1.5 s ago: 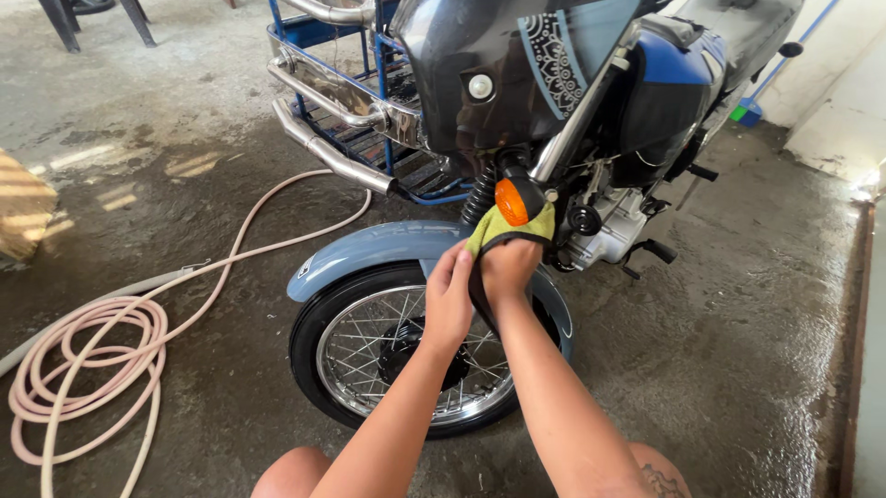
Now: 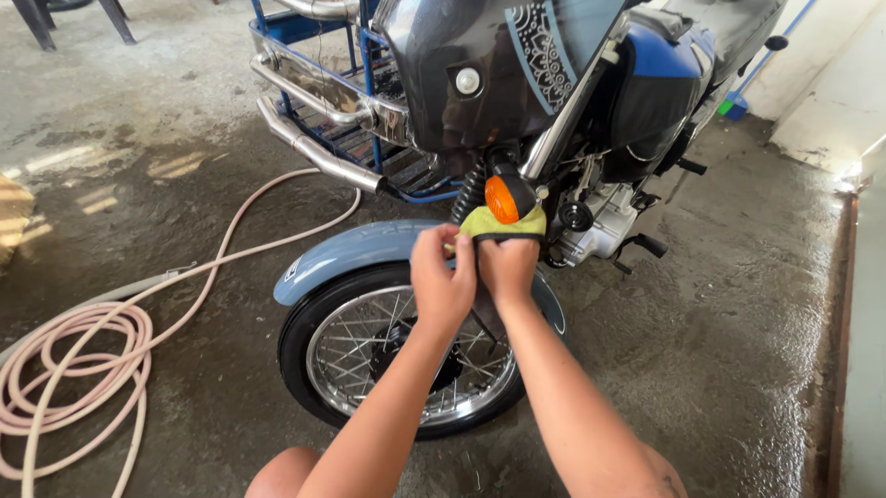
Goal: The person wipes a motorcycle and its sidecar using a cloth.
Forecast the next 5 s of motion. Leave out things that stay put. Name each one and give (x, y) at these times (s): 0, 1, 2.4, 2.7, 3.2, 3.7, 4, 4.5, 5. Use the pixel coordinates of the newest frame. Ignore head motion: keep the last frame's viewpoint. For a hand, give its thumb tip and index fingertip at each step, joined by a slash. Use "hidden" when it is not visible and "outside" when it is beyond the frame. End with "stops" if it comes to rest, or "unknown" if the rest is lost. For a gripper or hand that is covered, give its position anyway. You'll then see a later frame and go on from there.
yellow-green and gray microfiber cloth: (500, 228) (510, 226) (502, 261) (521, 225) (479, 297) (484, 297) (495, 238) (504, 274) (556, 352)
left hand: (462, 235)/(453, 231) (506, 242)/(481, 208) (490, 278)/(463, 242) (495, 253)/(473, 220) (473, 328)/(469, 294) (465, 327)/(446, 291) (491, 286)/(458, 248) (501, 293)/(469, 256) (556, 304)/(557, 295)
right hand: (483, 221)/(490, 214) (489, 222)/(493, 211) (508, 266)/(508, 260) (514, 224)/(512, 221) (471, 299)/(474, 287) (467, 300)/(481, 286) (491, 239)/(503, 238) (531, 260)/(532, 261) (579, 296)/(589, 274)

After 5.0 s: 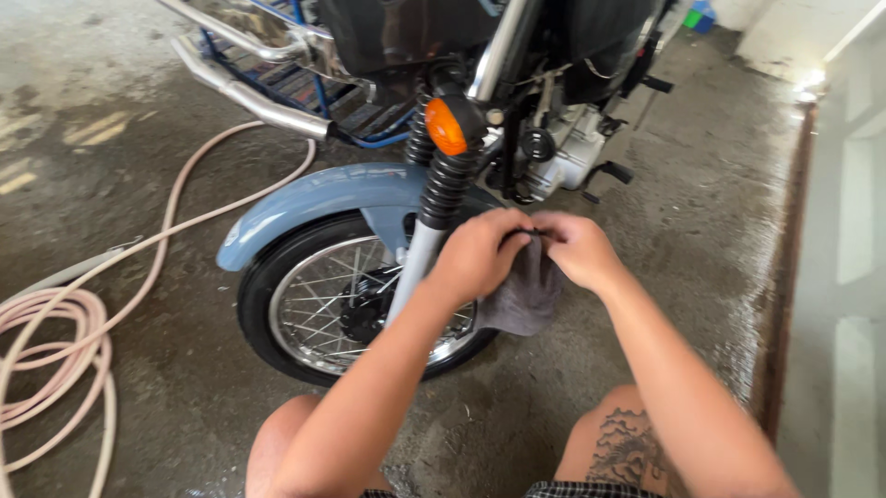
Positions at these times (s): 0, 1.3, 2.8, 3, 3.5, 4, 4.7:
yellow-green and gray microfiber cloth: (525, 288) (567, 315) (562, 334) (593, 285) (612, 245) (491, 265) (403, 262)
left hand: (521, 239)/(522, 229) (545, 255)/(542, 244) (559, 309)/(549, 292) (573, 308)/(562, 304) (664, 327)/(663, 294) (442, 204)/(438, 184) (431, 289)/(420, 260)
right hand: (546, 231)/(556, 207) (635, 255)/(639, 252) (594, 274)/(590, 268) (633, 241)/(629, 232) (662, 203)/(633, 187) (550, 190)/(564, 182) (429, 271)/(437, 251)

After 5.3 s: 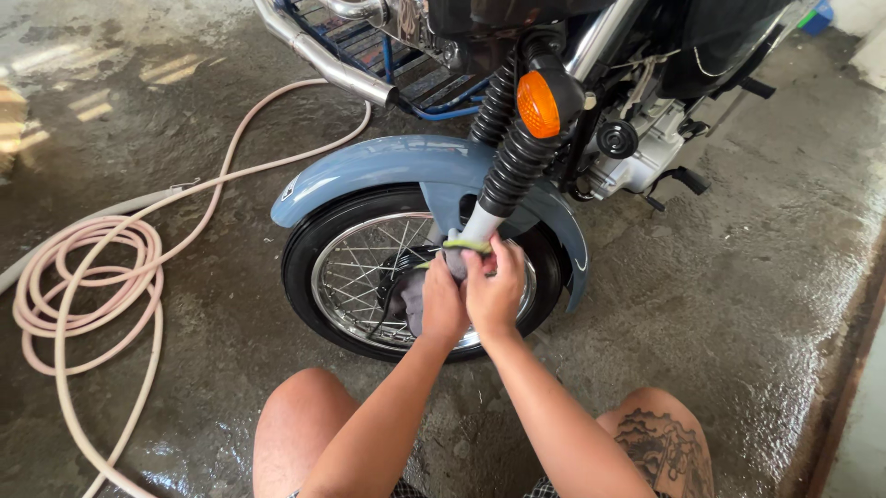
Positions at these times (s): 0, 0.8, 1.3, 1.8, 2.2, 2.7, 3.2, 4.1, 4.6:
yellow-green and gray microfiber cloth: (436, 274) (447, 270) (434, 168) (391, 169) (361, 182) (410, 182) (367, 187) (514, 193) (570, 179)
left hand: (469, 280)/(441, 249) (450, 290)/(424, 251) (475, 162)/(481, 121) (387, 141)/(386, 130) (383, 149)/(366, 147) (418, 138)/(406, 128) (363, 143)/(357, 134) (568, 246)/(605, 183) (518, 202)/(504, 160)
right hand: (465, 253)/(488, 229) (480, 274)/(484, 286) (531, 173)/(558, 156) (510, 170)/(562, 148) (508, 173)/(556, 151) (506, 176)/(554, 152) (510, 172)/(556, 149) (523, 235)/(531, 242) (525, 189)/(525, 182)

